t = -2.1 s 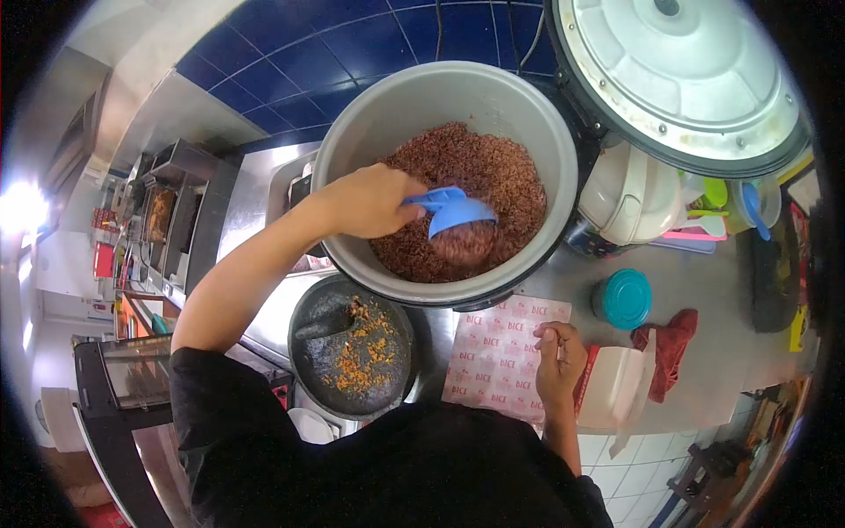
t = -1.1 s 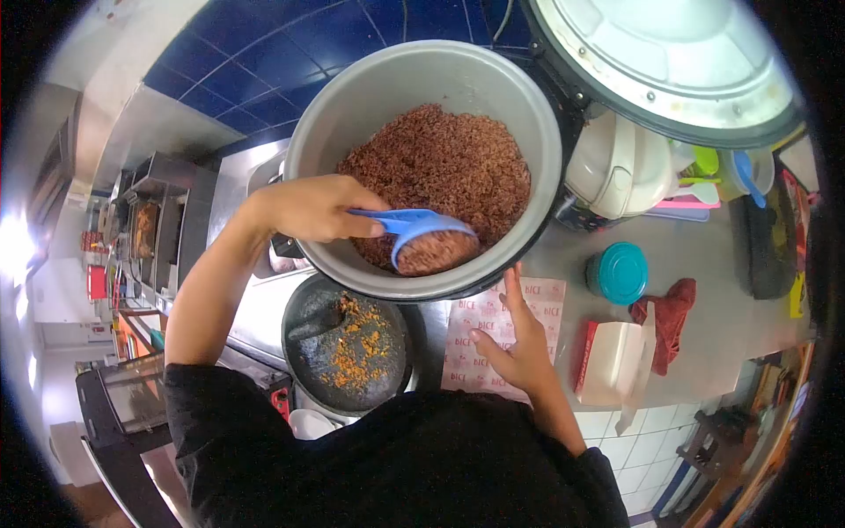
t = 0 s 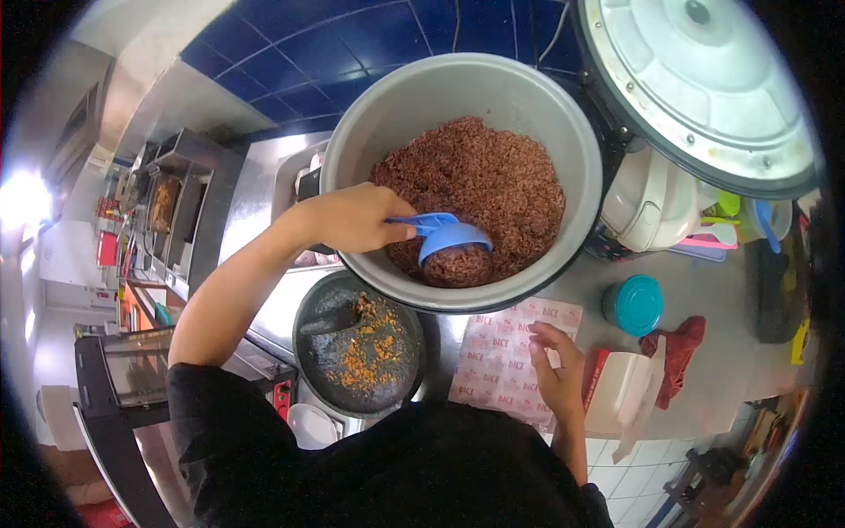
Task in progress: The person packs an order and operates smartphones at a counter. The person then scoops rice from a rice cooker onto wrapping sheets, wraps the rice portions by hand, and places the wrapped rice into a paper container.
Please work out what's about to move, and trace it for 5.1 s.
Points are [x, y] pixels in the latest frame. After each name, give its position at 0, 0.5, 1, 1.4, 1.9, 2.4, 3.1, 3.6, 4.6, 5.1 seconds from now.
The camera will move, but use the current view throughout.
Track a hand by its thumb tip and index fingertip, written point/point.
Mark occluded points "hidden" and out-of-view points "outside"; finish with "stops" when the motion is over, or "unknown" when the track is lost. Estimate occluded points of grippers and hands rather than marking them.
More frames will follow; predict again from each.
blue plastic rice scoop: [449, 236] [478, 267] [419, 213] [446, 353] [503, 343] [507, 348] [526, 343] [443, 167] stops
portion of red rice: [458, 264] [471, 273] [443, 222] [494, 387] hidden hidden hidden [517, 373] stops
left hand: [410, 231]/[412, 225] [424, 240]/[419, 244] [375, 216]/[380, 233] [434, 399]/[445, 405] [497, 404]/[490, 380] [500, 412]/[503, 383] [488, 421]/[494, 401] [466, 439]/[463, 432] [483, 419]/[484, 412] [476, 409]/[476, 406]
right hand: [530, 350]/[536, 328] [500, 352]/[550, 283] [532, 352]/[570, 308] [549, 397]/[572, 387] [542, 399]/[552, 400] [544, 399]/[553, 398] [518, 423]/[524, 407] [522, 428]/[521, 420] [522, 421]/[525, 412] [537, 418]/[537, 409]

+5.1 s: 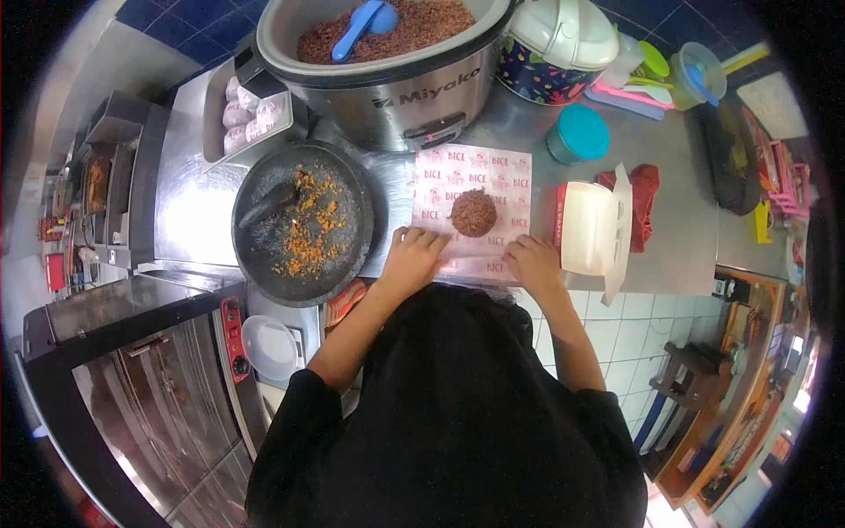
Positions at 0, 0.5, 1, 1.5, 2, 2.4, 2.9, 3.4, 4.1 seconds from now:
pink printed rice wrapping sheet: [471, 211] [470, 214] [471, 208] [471, 210] [472, 218] [467, 227] stops
left hand: [439, 254]/[438, 251] [418, 228]/[415, 238] [491, 226]/[474, 187] [498, 221]/[484, 179] [460, 196]/[465, 192] [454, 247]/[465, 236] [435, 241]/[442, 230] [433, 247]/[441, 236] [442, 230]/[448, 217]
right hand: [509, 261]/[507, 251] [519, 230]/[522, 241] [516, 224]/[522, 240] [513, 190]/[533, 178] [511, 229]/[515, 212] [482, 257]/[488, 233] [507, 252]/[503, 243] [502, 256]/[494, 244] [495, 238]/[495, 233]

